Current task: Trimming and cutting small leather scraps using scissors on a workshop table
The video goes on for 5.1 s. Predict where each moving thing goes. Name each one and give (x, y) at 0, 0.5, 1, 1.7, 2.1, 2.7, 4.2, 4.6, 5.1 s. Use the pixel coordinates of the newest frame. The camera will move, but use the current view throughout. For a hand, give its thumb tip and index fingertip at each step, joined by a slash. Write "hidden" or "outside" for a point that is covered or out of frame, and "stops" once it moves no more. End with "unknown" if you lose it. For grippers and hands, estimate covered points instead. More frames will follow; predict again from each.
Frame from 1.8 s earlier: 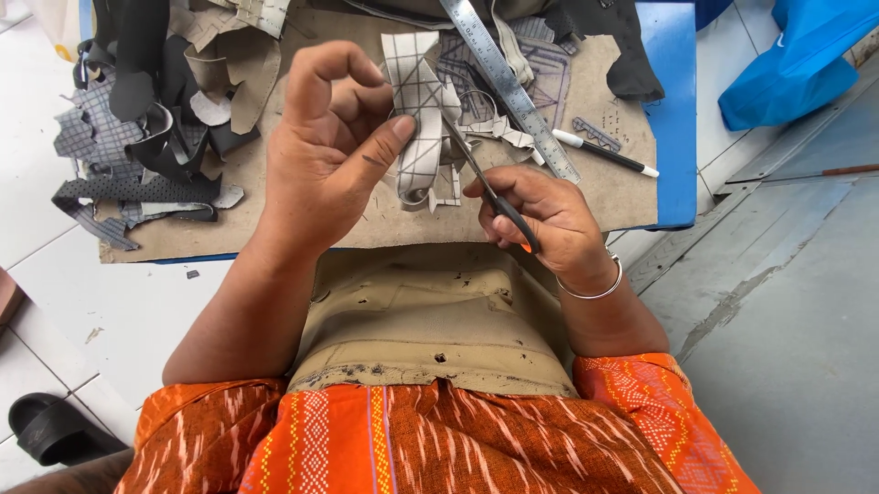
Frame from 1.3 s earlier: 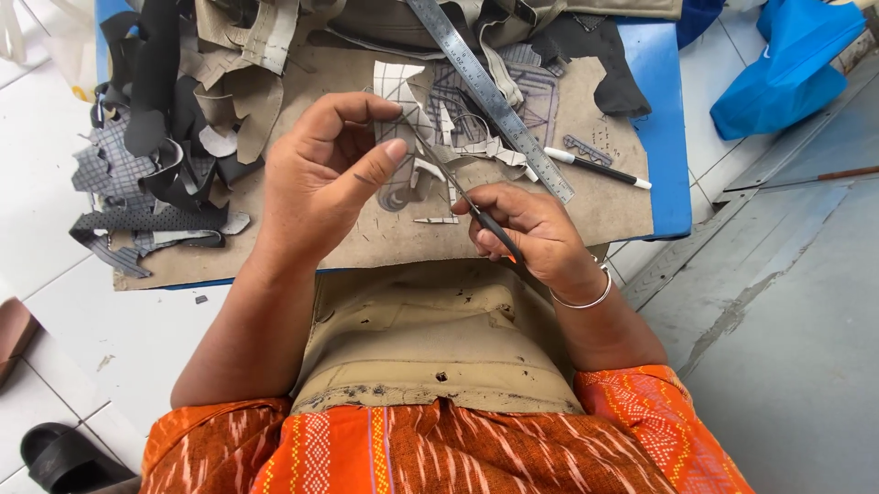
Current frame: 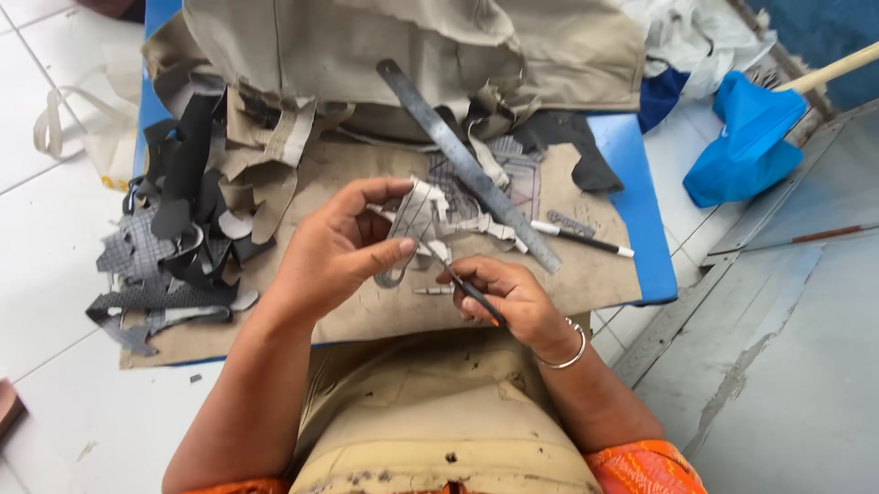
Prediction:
black and orange scissors: (459, 280) (456, 267) (459, 262) (459, 263) (453, 263) (457, 260) (452, 268) (449, 264) (448, 256)
beige leather scrap with white grid backing: (412, 220) (410, 216) (417, 215) (416, 209) (410, 206) (405, 203) (422, 225) stops
left hand: (414, 248)/(406, 182) (416, 240)/(409, 187) (417, 244)/(409, 172) (415, 236)/(402, 169) (413, 233)/(398, 171) (408, 223)/(384, 167) (416, 247)/(371, 146) (416, 247)/(375, 149) (422, 240)/(385, 193)
right hand: (462, 304)/(445, 281) (460, 287)/(443, 267) (469, 285)/(447, 260) (463, 282)/(440, 258) (462, 281)/(439, 256) (464, 277)/(443, 256) (471, 295)/(438, 275) (466, 293)/(437, 271) (461, 286)/(434, 262)

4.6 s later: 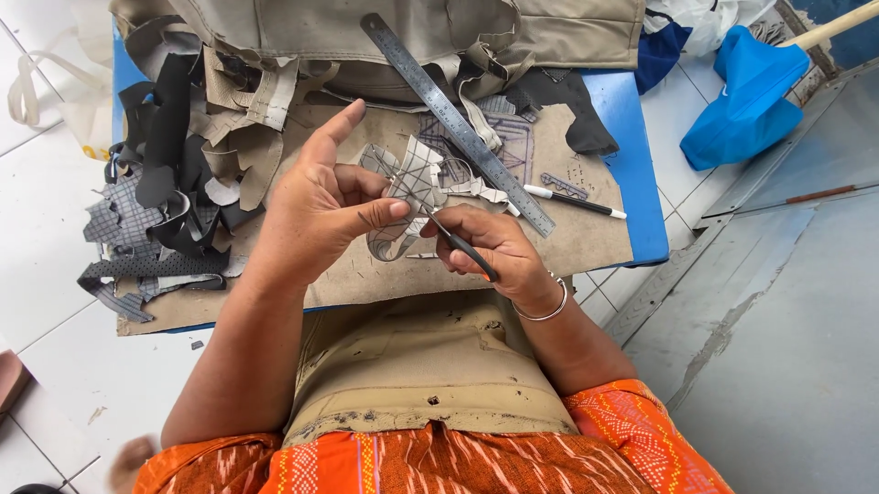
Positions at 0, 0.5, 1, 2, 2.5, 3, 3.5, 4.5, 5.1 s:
black and orange scissors: (438, 225) (437, 216) (430, 212) (427, 214) (426, 217) (428, 216) (426, 218) (426, 217) (450, 191)
beige leather scrap with white grid backing: (412, 185) (414, 180) (405, 182) (405, 186) (407, 190) (409, 190) (406, 193) (409, 201) (416, 164)
left hand: (404, 207)/(360, 106) (410, 200)/(371, 153) (395, 172)/(392, 177) (393, 178)/(391, 185) (397, 183)/(396, 190) (401, 185)/(399, 190) (392, 178)/(394, 185) (396, 184)/(398, 191) (400, 190)/(400, 182)
right hand: (456, 254)/(427, 232) (450, 246)/(424, 224) (437, 228)/(421, 210) (428, 225)/(412, 210) (427, 227)/(411, 209) (430, 226)/(414, 209) (428, 230)/(410, 213) (429, 233)/(411, 215) (446, 208)/(434, 185)

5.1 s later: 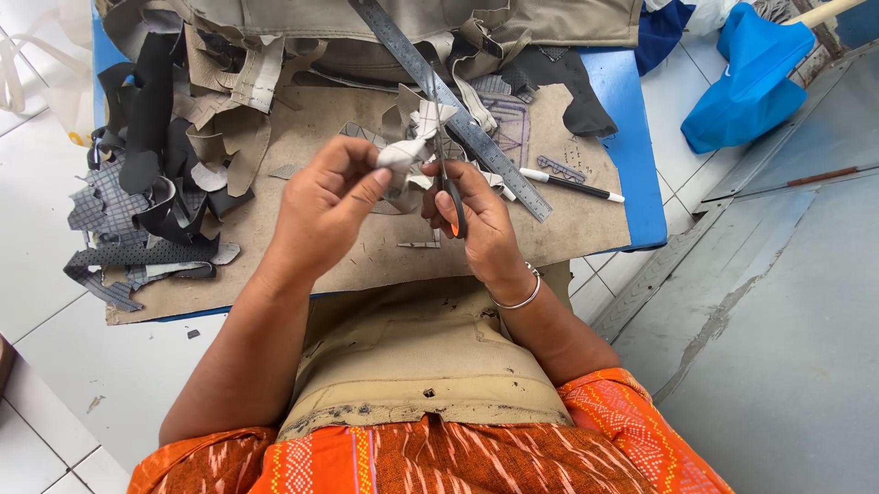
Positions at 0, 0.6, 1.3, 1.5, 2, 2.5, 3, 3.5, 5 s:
black and orange scissors: (444, 176) (456, 170) (452, 193) (494, 159) (494, 160) (493, 177) (483, 188) (487, 189) (434, 220)
beige leather scrap with white grid backing: (408, 148) (381, 137) (384, 137) (388, 123) (404, 137) (426, 157) (411, 160) (394, 158) (354, 187)
left hand: (391, 175)/(391, 166) (411, 229)/(398, 192) (350, 135)/(335, 137) (346, 132)/(342, 119) (354, 158)/(337, 110) (375, 170)/(372, 129) (362, 142)/(355, 140) (367, 166)/(363, 123) (353, 170)/(343, 129)
right hand: (439, 193)/(427, 170) (448, 190)/(447, 159) (453, 210)/(436, 179) (491, 179)/(477, 146) (497, 173)/(486, 143) (476, 197)/(484, 158) (511, 220)/(458, 184) (483, 220)/(472, 177) (451, 237)/(425, 229)

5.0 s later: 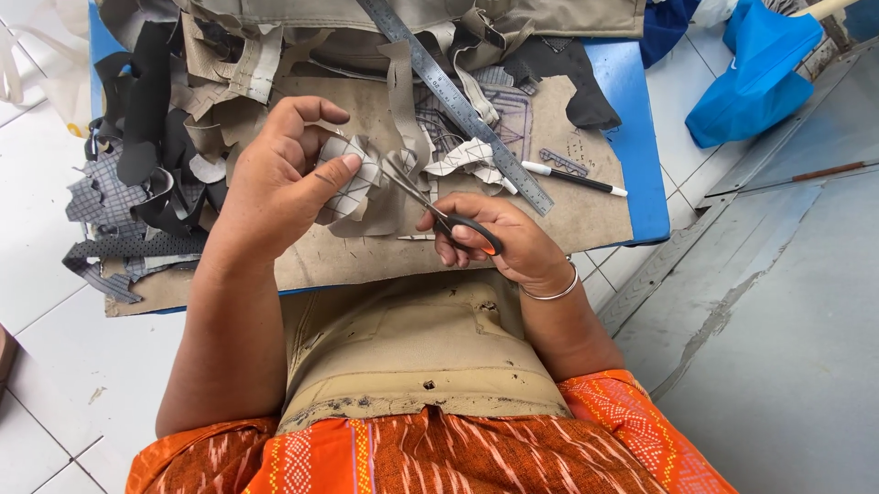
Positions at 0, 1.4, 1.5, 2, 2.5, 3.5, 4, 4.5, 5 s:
black and orange scissors: (435, 213) (418, 213) (419, 210) (419, 194) (419, 189) (414, 187) (419, 185) stops
beige leather scrap with white grid backing: (354, 178) (371, 210) (371, 208) (365, 142) (376, 139) (377, 118) (384, 116) stops
left hand: (353, 161)/(343, 120) (387, 197)/(354, 102) (388, 198)/(351, 102) (369, 143)/(348, 97) (380, 139)/(364, 107) (385, 152)/(360, 97) (388, 159)/(363, 109) (389, 163)/(366, 114) (395, 168)/(375, 117)
right hand: (452, 229)/(426, 222) (431, 233)/(408, 217) (429, 232)/(411, 216) (422, 213)/(401, 184) (423, 206)/(401, 184) (419, 207)/(393, 190) (424, 206)/(401, 185) stops

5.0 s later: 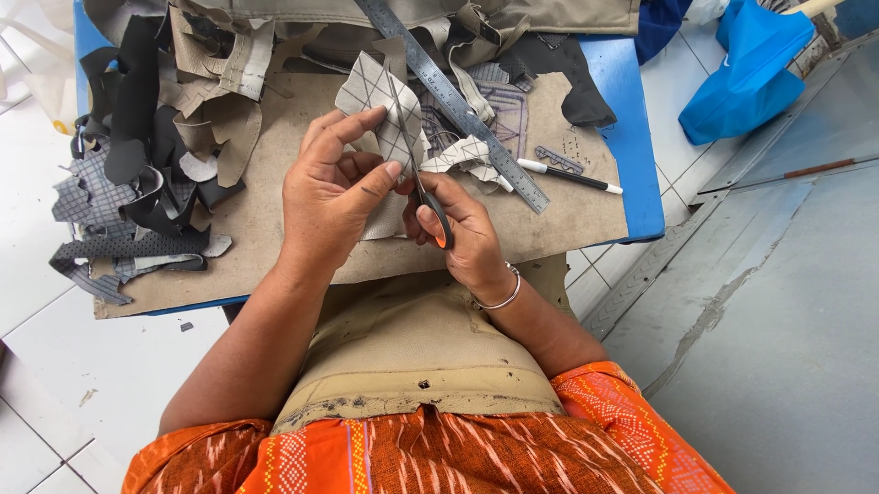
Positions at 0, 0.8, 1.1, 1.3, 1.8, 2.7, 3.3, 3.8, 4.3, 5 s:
black and orange scissors: (418, 182) (420, 180) (420, 179) (418, 189) (416, 198) (416, 210) (419, 204) (418, 204) (420, 207) (418, 195)
beige leather scrap with white grid backing: (385, 117) (388, 118) (389, 119) (383, 127) (382, 135) (387, 152) stops
left hand: (391, 166)/(370, 114) (395, 169)/(379, 118) (393, 170)/(380, 124) (386, 152)/(380, 135) (379, 154)/(364, 133) (376, 171)/(354, 152) (387, 170)/(354, 120) (384, 175)/(364, 143) (398, 179)/(378, 148) (382, 156)/(355, 115)
right hand: (422, 206)/(402, 183) (423, 200)/(405, 176) (423, 202)/(407, 178) (420, 207)/(402, 182) (420, 216)/(400, 195) (419, 232)/(401, 208) (422, 225)/(405, 201) (422, 223)/(406, 198) (423, 222)/(406, 197) (417, 207)/(400, 186)

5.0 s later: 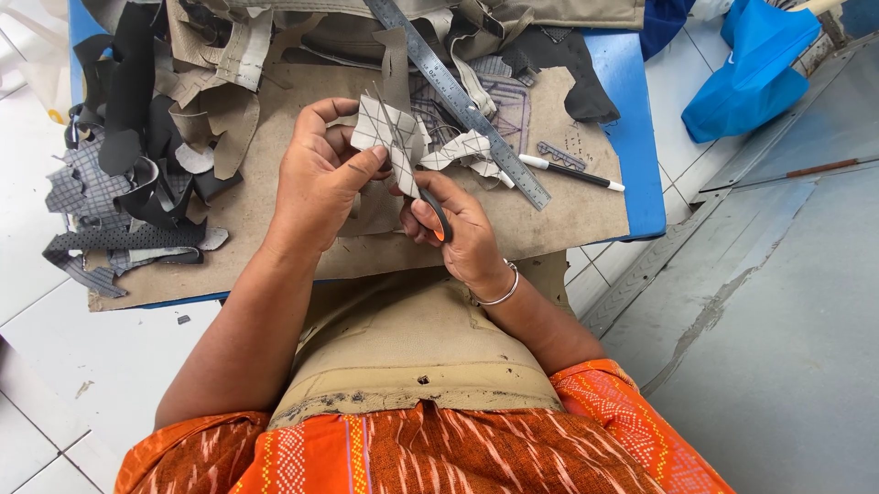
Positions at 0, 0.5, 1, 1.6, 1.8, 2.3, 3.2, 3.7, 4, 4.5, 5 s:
beige leather scrap with white grid backing: (390, 140) (386, 142) (385, 144) (385, 152) (384, 155) (386, 163) (388, 168) (384, 146) (385, 147) (386, 152) (392, 150)
left hand: (382, 150)/(355, 107) (389, 155)/(381, 129) (386, 150)/(379, 146) (397, 159)/(389, 158) (393, 165)/(388, 161) (378, 154)/(381, 157) (379, 162)/(380, 167) (375, 143)/(378, 140) (379, 145)/(382, 141) (376, 149)/(377, 147) (405, 168)/(403, 164)

